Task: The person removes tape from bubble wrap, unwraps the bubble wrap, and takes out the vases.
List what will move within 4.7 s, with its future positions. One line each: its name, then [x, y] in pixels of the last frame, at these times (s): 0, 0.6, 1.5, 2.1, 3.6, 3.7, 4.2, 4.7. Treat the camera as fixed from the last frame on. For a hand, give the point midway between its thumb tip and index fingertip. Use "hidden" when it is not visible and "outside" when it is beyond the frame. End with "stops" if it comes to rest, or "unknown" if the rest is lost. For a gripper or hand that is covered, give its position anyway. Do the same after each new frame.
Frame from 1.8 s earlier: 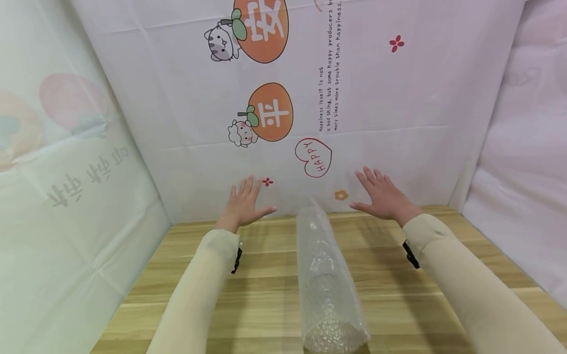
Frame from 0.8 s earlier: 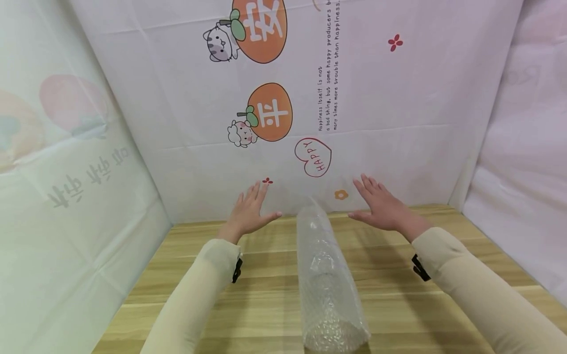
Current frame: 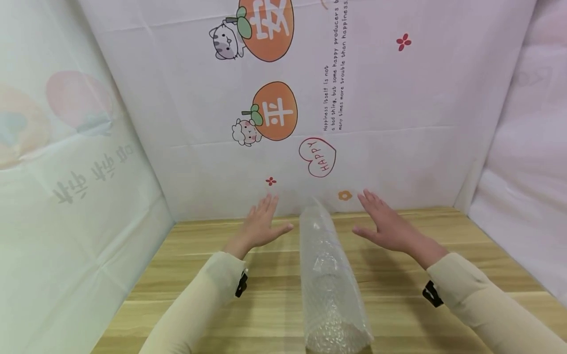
left hand: [290, 209] [299, 223] [314, 235] unknown
right hand: [362, 212] [362, 224] [355, 242] [352, 251] [346, 259] stops

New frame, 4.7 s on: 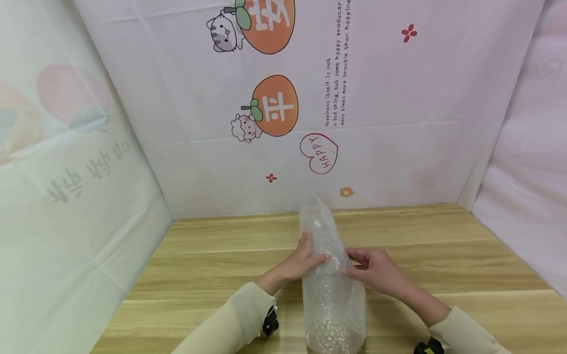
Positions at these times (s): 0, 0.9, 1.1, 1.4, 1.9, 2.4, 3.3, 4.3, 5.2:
right hand: [348, 259] [348, 260] [348, 259] [348, 259] [350, 257] [350, 254] [342, 238] stops

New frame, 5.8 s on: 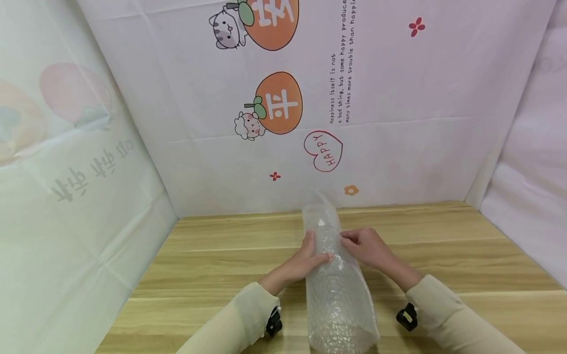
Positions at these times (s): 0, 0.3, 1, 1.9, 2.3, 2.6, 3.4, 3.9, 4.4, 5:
right hand: [345, 238] [346, 237] [347, 229] [338, 222] stops

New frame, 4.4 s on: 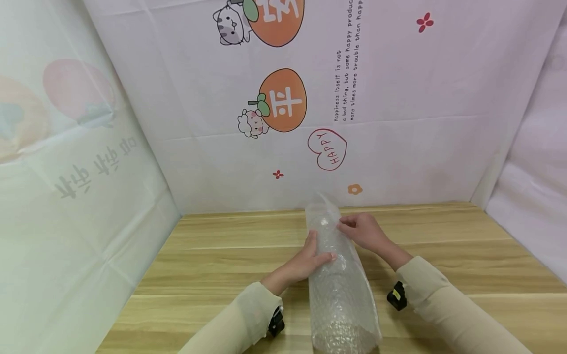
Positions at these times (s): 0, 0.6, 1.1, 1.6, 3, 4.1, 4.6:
right hand: [344, 223] [345, 222] [345, 213] [342, 208] [337, 212] [337, 217] [339, 218]

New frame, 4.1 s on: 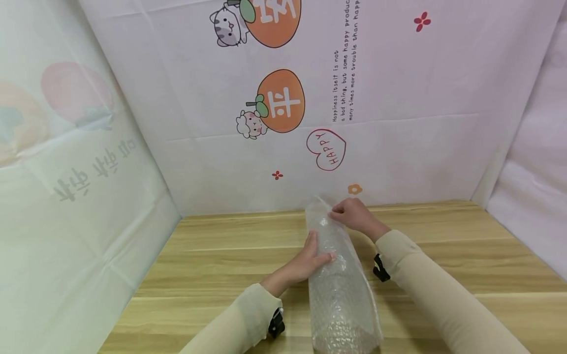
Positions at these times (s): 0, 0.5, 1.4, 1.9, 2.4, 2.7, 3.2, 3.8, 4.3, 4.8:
right hand: [337, 217] [338, 218] [338, 217] [339, 217] [337, 217] [338, 218] [338, 217] [340, 216] [344, 214] [351, 214]

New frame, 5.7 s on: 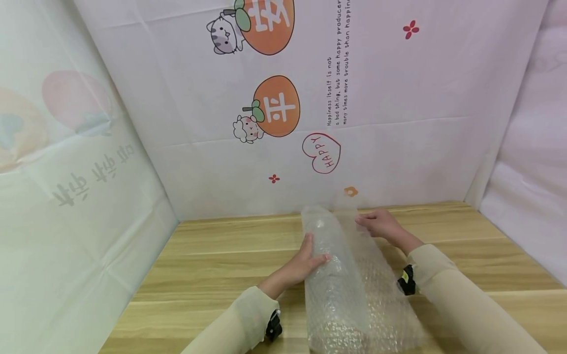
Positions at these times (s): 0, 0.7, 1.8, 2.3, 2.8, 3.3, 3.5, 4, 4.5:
right hand: [362, 219] [369, 237] [375, 236] [367, 249] [363, 255] stops

